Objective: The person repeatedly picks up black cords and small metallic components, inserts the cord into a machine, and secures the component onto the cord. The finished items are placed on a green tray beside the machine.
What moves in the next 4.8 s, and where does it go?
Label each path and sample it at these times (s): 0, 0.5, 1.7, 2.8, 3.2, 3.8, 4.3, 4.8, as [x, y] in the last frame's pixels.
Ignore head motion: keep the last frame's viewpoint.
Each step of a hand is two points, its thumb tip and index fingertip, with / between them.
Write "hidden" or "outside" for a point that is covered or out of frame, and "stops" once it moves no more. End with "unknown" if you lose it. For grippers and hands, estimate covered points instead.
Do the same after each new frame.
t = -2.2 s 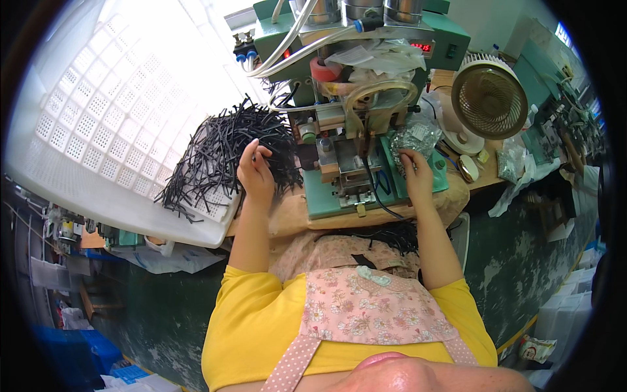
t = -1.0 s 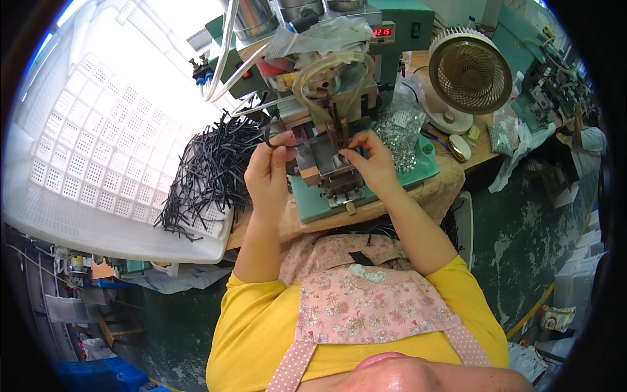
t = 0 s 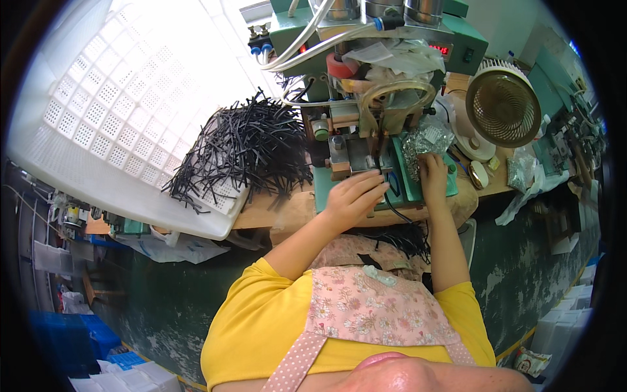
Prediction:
black cord: hidden hidden hidden hidden hidden [263, 136] [373, 164] [376, 162]
left hand: [373, 192]/[379, 183] [275, 128]/[273, 130] [376, 194]/[385, 184] [297, 151]/[297, 150] [274, 140]/[275, 136] [276, 139]/[269, 130] [382, 191]/[391, 183] [383, 194]/[390, 184]
right hand: [420, 165]/[419, 160] [421, 163]/[420, 157] [380, 156]/[387, 148] [420, 164]/[422, 160] [423, 163]/[424, 159] [381, 156]/[387, 149] [422, 155]/[429, 148] [425, 168]/[424, 164]

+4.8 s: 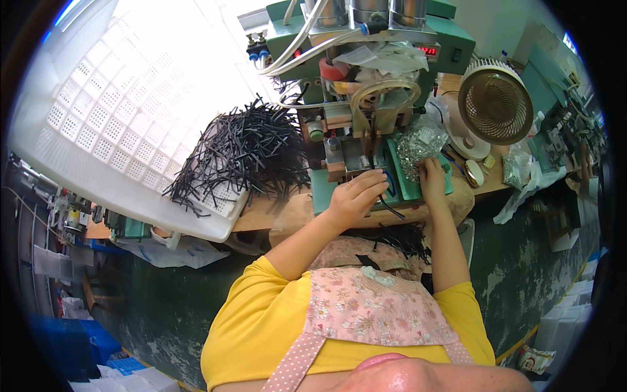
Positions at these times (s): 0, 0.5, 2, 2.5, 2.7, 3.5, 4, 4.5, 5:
black cord: hidden hidden hidden hidden hidden hidden [277, 140] [372, 164] [374, 168]
left hand: [378, 193]/[385, 183] [279, 135]/[279, 131] [376, 189]/[384, 179] [358, 185]/[361, 175] [294, 139]/[292, 135] [286, 135]/[285, 135] [281, 143]/[288, 135] [378, 193]/[385, 182] [348, 189]/[347, 177]
right hand: [421, 168]/[420, 165] [419, 164]/[418, 159] [422, 154]/[427, 148] [415, 164]/[413, 157] [418, 164]/[418, 158] [417, 164]/[417, 160] [373, 157]/[380, 150] [428, 158]/[431, 151] [417, 163]/[417, 159]

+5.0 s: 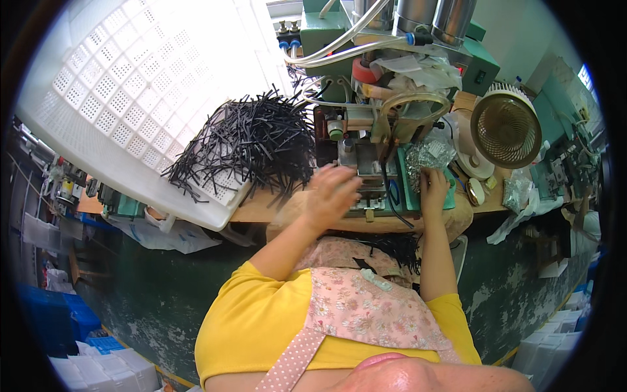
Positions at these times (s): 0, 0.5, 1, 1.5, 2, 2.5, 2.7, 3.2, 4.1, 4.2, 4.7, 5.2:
black cord: hidden hidden hidden [353, 199] [376, 169] [379, 176] [379, 176] [379, 176] hidden hidden hidden hidden
black cord: hidden hidden hidden hidden hidden hidden hidden hidden [372, 214] [375, 175] [377, 171] [379, 176]
left hand: [355, 192]/[356, 180] [294, 167]/[291, 165] [281, 169]/[281, 166] [351, 182]/[362, 174] [385, 197]/[394, 188] [336, 182]/[339, 169] [286, 170]/[287, 161] [269, 147]/[269, 137] [370, 197]/[381, 189] [385, 203]/[394, 195] [386, 201]/[394, 192] [295, 164]/[289, 164]
right hand: [422, 174]/[423, 170] [425, 175]/[425, 171] [414, 174]/[416, 172] [385, 162]/[391, 156] [433, 169]/[438, 163] [422, 176]/[422, 172] [422, 176]/[423, 172] [423, 177]/[423, 172] [383, 162]/[390, 156] [393, 162]/[400, 157] [417, 178]/[418, 171] [422, 177]/[421, 172]

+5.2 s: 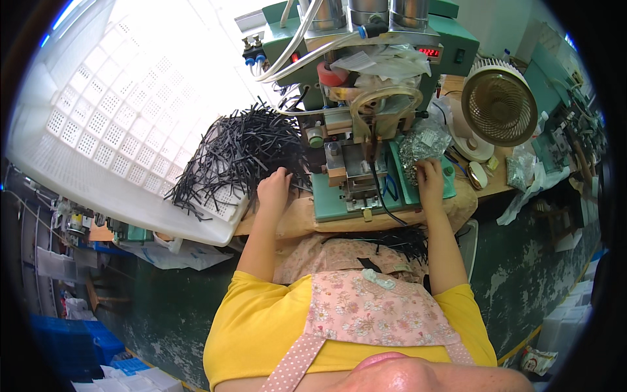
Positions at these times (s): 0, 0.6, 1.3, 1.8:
black cord: hidden [265, 165] [359, 203] [375, 169]
left hand: [290, 172]/[285, 173] [272, 157]/[266, 152] [350, 187]/[358, 179] [380, 197]/[386, 188]
right hand: [419, 168]/[418, 163] [418, 168]/[419, 165] [373, 160]/[380, 154] [425, 169]/[426, 161]

